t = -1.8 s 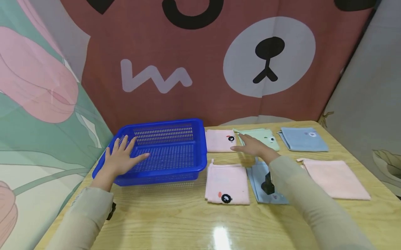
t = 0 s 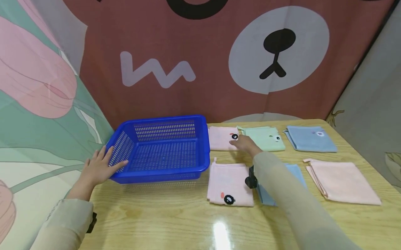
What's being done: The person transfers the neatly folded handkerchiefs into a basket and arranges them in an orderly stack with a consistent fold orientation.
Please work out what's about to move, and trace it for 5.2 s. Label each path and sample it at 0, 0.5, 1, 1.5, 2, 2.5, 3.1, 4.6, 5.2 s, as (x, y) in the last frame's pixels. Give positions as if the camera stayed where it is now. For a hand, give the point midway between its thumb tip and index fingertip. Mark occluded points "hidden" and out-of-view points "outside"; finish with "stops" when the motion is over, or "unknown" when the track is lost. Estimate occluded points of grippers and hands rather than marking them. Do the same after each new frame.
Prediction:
pink folded handkerchief with cartoon eye: (224, 138) (224, 138) (224, 138) (223, 138) (223, 138) (223, 138) (223, 137) (227, 128) (229, 122)
right hand: (235, 141) (238, 147) (238, 148) (237, 147) (238, 143) (234, 140) (235, 136) (239, 123) (240, 116)

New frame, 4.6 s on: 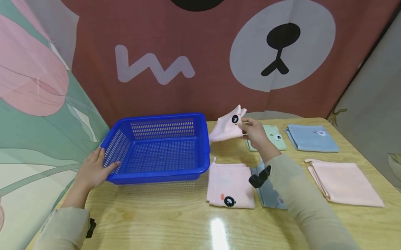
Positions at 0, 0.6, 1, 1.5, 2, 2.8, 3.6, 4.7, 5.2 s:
pink folded handkerchief with cartoon eye: (227, 127) (230, 121) (229, 119) (223, 118) (209, 122) (192, 130) (181, 138) (171, 142) (168, 141)
right hand: (240, 122) (242, 115) (241, 111) (236, 111) (223, 114) (204, 120) (189, 128) (176, 132) (174, 130)

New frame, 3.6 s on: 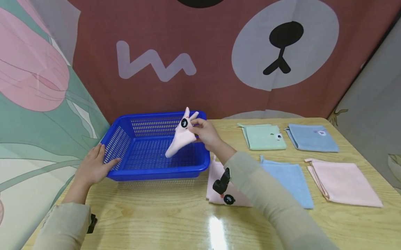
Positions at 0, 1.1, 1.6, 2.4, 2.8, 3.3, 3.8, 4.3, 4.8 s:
pink folded handkerchief with cartoon eye: (182, 136) (171, 140) (169, 139) (173, 147) (173, 151) (173, 152) (174, 152) (178, 153) (178, 153)
right hand: (190, 126) (176, 130) (175, 128) (182, 138) (187, 145) (190, 150) (189, 146) (188, 139) (196, 137)

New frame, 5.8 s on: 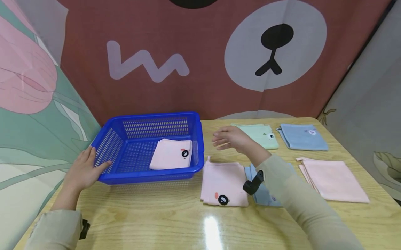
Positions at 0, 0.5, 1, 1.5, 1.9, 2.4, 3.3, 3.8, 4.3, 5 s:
right hand: (215, 135) (228, 135) (246, 133) (260, 133) (269, 133) (275, 135) (276, 142) (275, 144) unknown

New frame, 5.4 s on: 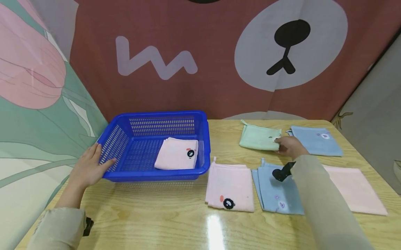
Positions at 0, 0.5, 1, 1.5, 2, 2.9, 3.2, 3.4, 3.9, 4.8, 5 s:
mint green folded handkerchief: (260, 138) (261, 137) (262, 136) (261, 133) (258, 131) (251, 128) (249, 126) (246, 125) (239, 124) (224, 126) (221, 128)
right hand: (278, 141) (282, 138) (284, 136) (281, 133) (278, 132) (271, 129) (269, 128) (266, 127) (260, 126) (246, 130) (242, 130)

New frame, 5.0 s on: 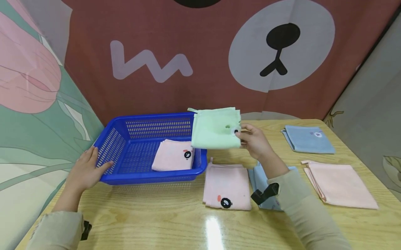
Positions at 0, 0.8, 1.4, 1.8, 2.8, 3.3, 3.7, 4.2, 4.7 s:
mint green folded handkerchief: (216, 128) (200, 132) (190, 134) (185, 136) (172, 141) (168, 142) (165, 144) (164, 147) (166, 153)
right hand: (237, 130) (221, 133) (211, 135) (205, 136) (191, 138) (186, 137) (182, 139) (180, 143) (181, 148)

